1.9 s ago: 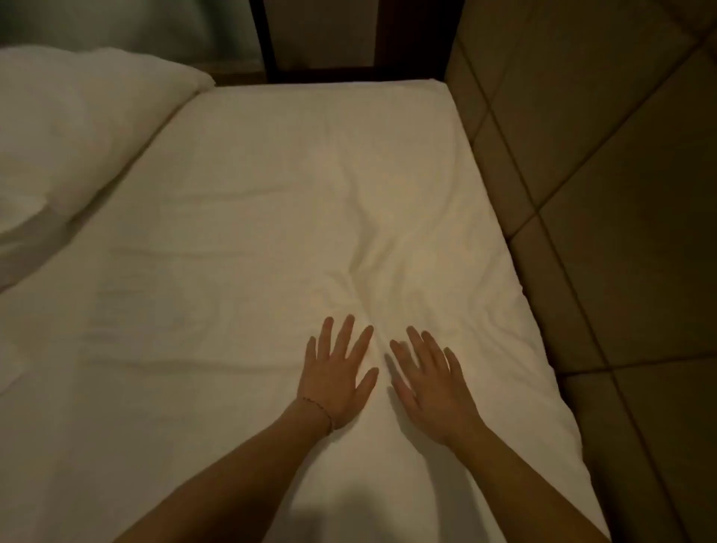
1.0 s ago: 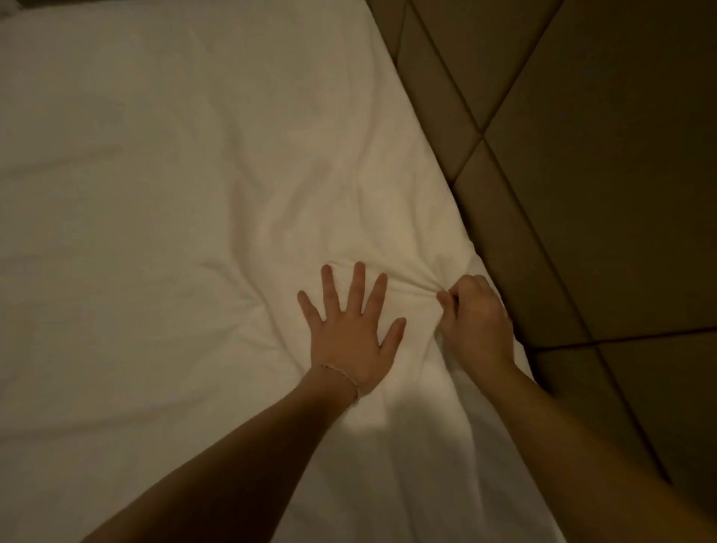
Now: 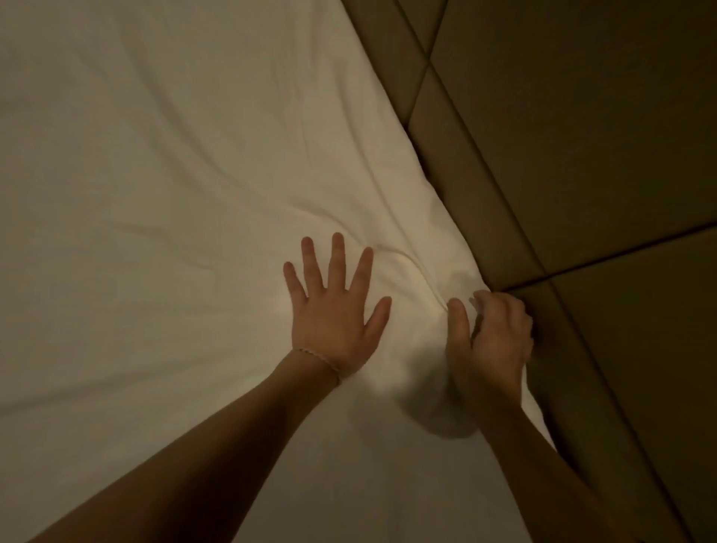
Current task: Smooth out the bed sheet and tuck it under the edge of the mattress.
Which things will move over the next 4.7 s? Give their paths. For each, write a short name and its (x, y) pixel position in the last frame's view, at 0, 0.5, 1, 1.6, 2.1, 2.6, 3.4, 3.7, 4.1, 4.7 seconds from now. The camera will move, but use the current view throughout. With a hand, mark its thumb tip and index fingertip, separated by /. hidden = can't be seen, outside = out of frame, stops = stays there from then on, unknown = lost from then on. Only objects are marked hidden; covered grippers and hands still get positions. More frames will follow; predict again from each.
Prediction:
white bed sheet: (224, 269) (277, 306) (300, 309) (342, 352) (343, 343) (264, 259) (195, 164) (194, 149) (192, 134) (192, 122)
left hand: (388, 293)/(364, 244) (461, 385)/(455, 331) (494, 397)/(493, 345) (534, 474)/(542, 412) (531, 471)/(534, 412) (403, 309)/(397, 260) (343, 207)/(320, 167) (358, 207)/(337, 167) (325, 152)/(311, 118) (321, 140)/(294, 99)
right hand: (455, 304)/(470, 301) (514, 369)/(517, 359) (530, 431)/(540, 432) (573, 504)/(572, 494) (577, 503)/(572, 504) (410, 367)/(421, 324) (384, 189)/(394, 200) (417, 181)/(418, 195) (327, 128)/(332, 110) (372, 124)/(375, 134)

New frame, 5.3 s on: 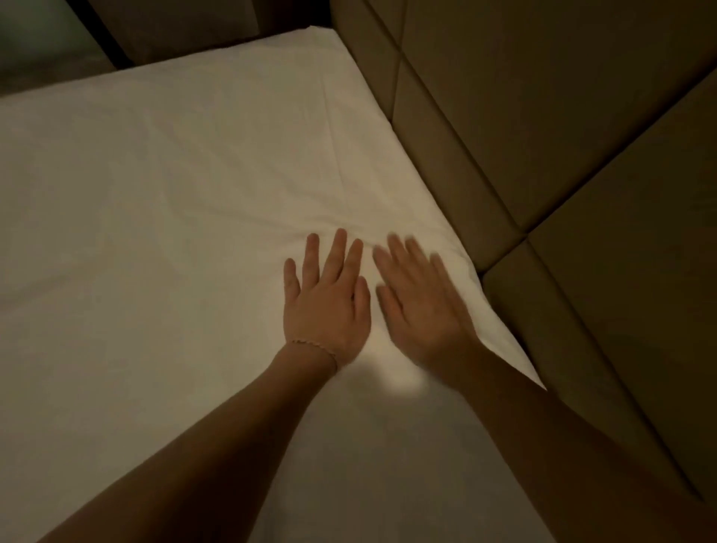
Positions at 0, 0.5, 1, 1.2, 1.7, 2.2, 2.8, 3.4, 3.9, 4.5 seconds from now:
white bed sheet: (235, 291) (222, 245) (184, 212) (198, 196) (183, 163) (187, 168) (168, 232) (153, 362) (126, 472) outside
left hand: (362, 277)/(354, 236) (343, 241)/(334, 201) (279, 175)/(269, 142) (242, 160)/(231, 125) (217, 118)/(211, 85) (217, 97)/(201, 68) (225, 143)/(207, 118) (286, 395)/(282, 348) outside/(231, 520) outside
right hand: (384, 280)/(379, 244) (375, 241)/(379, 203) (296, 191)/(295, 172) (281, 172)/(286, 138) (229, 118)/(227, 94) (236, 80)/(246, 53) (251, 149)/(264, 120) (311, 357)/(318, 308) (338, 478)/(355, 412) outside

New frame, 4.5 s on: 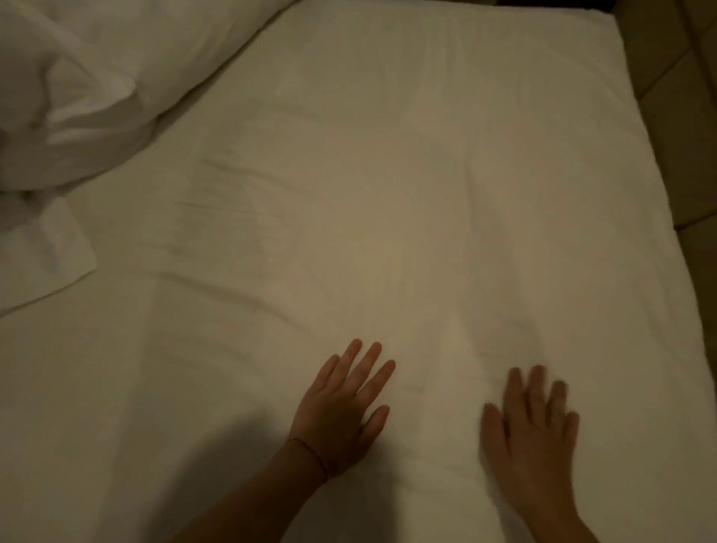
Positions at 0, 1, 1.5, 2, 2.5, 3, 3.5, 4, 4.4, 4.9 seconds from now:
white bed sheet: (381, 280) (285, 332) (268, 343) (264, 378) (280, 430) (273, 409) (283, 336) (296, 261) (317, 200) (339, 131)
left hand: (381, 406)/(385, 361) (183, 475)/(184, 420) (205, 477)/(219, 428) outside/(184, 490) outside/(182, 513) outside/(195, 495) (183, 407)/(181, 365) (218, 291)/(226, 259) (243, 194)/(256, 170) (292, 111)/(302, 92)
right hand: (493, 411)/(513, 379) (289, 492)/(305, 442) (219, 458)/(233, 411) outside/(302, 515) outside outside/(321, 510) (283, 436)/(299, 399) (313, 299)/(324, 265) (329, 215)/(332, 186) (325, 131)/(323, 108)

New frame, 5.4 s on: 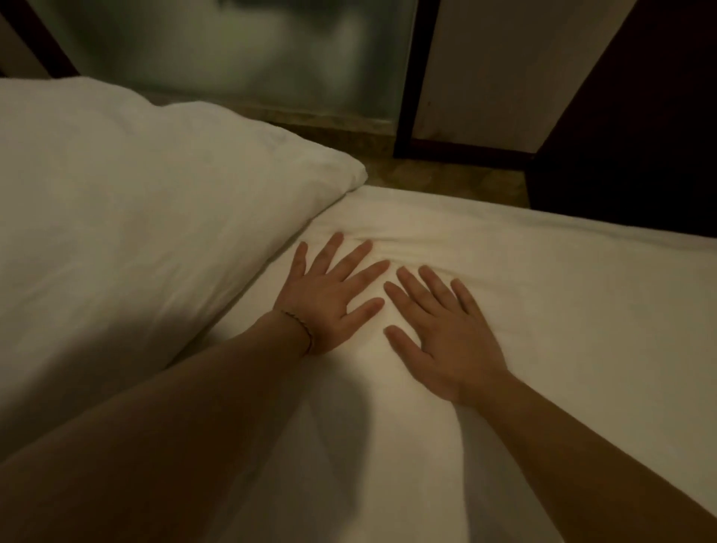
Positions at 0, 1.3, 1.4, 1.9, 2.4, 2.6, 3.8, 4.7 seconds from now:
white bed sheet: (459, 381) (399, 407) (392, 433) outside outside outside hidden hidden
left hand: (377, 297)/(385, 254) (247, 309)/(241, 274) (242, 383)/(244, 332) outside/(138, 513) outside outside unknown
right hand: (392, 324)/(391, 280) (446, 303)/(462, 265) (444, 363)/(456, 313) outside/(483, 480) outside outside unknown

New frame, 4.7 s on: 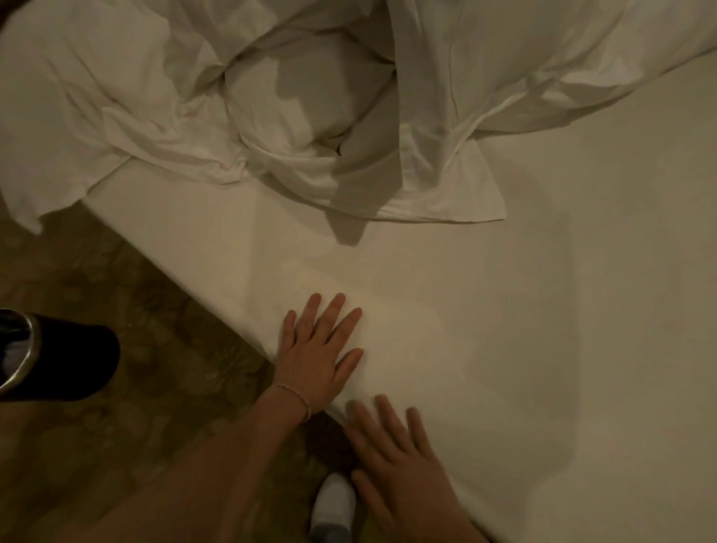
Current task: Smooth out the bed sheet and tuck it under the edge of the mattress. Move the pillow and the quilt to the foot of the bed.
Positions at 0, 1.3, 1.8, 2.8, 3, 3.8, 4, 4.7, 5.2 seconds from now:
white bed sheet: (504, 325) outside stops
white pillow: (493, 56) outside outside outside outside outside stops
white pillow: hidden (274, 45) (274, 45) (274, 45) (274, 45) (274, 45) (274, 45) (274, 45) (310, 67)
white quilt: (179, 101) (179, 101) (179, 101) (179, 101) (179, 101) (526, 3) (500, 12) outside outside
left hand: (356, 349)/(353, 313) outside outside outside outside outside (529, 21)/(496, 10) outside outside
right hand: (359, 474)/(352, 420) outside outside outside outside outside/(638, 19) (558, 3)/(590, 44) outside outside

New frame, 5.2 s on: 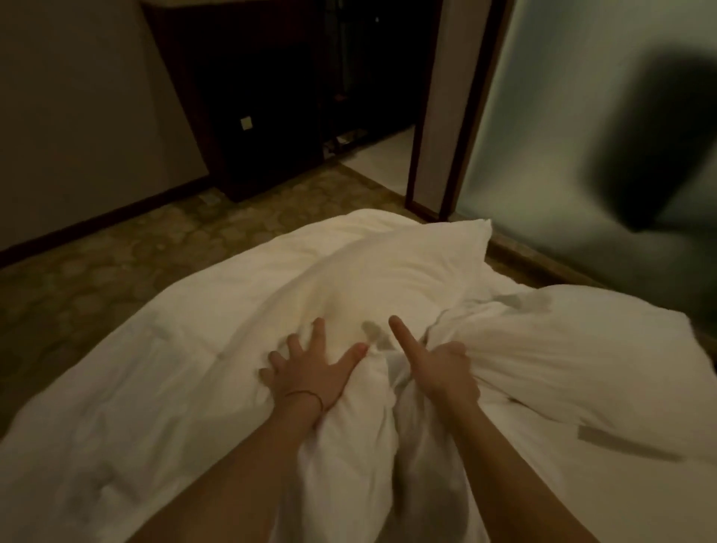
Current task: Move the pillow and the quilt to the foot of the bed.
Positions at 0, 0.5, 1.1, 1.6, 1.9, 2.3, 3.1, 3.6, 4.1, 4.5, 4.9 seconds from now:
white pillow: (336, 347) (350, 362) (346, 373) (363, 387) (366, 405) (355, 392) outside hidden hidden hidden hidden
white quilt: (482, 369) (159, 363) (155, 393) (131, 404) (132, 443) (132, 443) (132, 443) (132, 443) (132, 443) (132, 443) (411, 461)
left hand: (361, 338)/(318, 319) (273, 343)/(211, 331) (251, 364)/(217, 399) (259, 358)/(241, 385) (249, 401)/(224, 430) (296, 425)/(245, 430) unknown
right hand: (394, 316)/(445, 351) (346, 345)/(416, 367) (340, 354)/(409, 368) (426, 350)/(434, 373) (469, 405)/(481, 425) (374, 455)/(441, 461) unknown

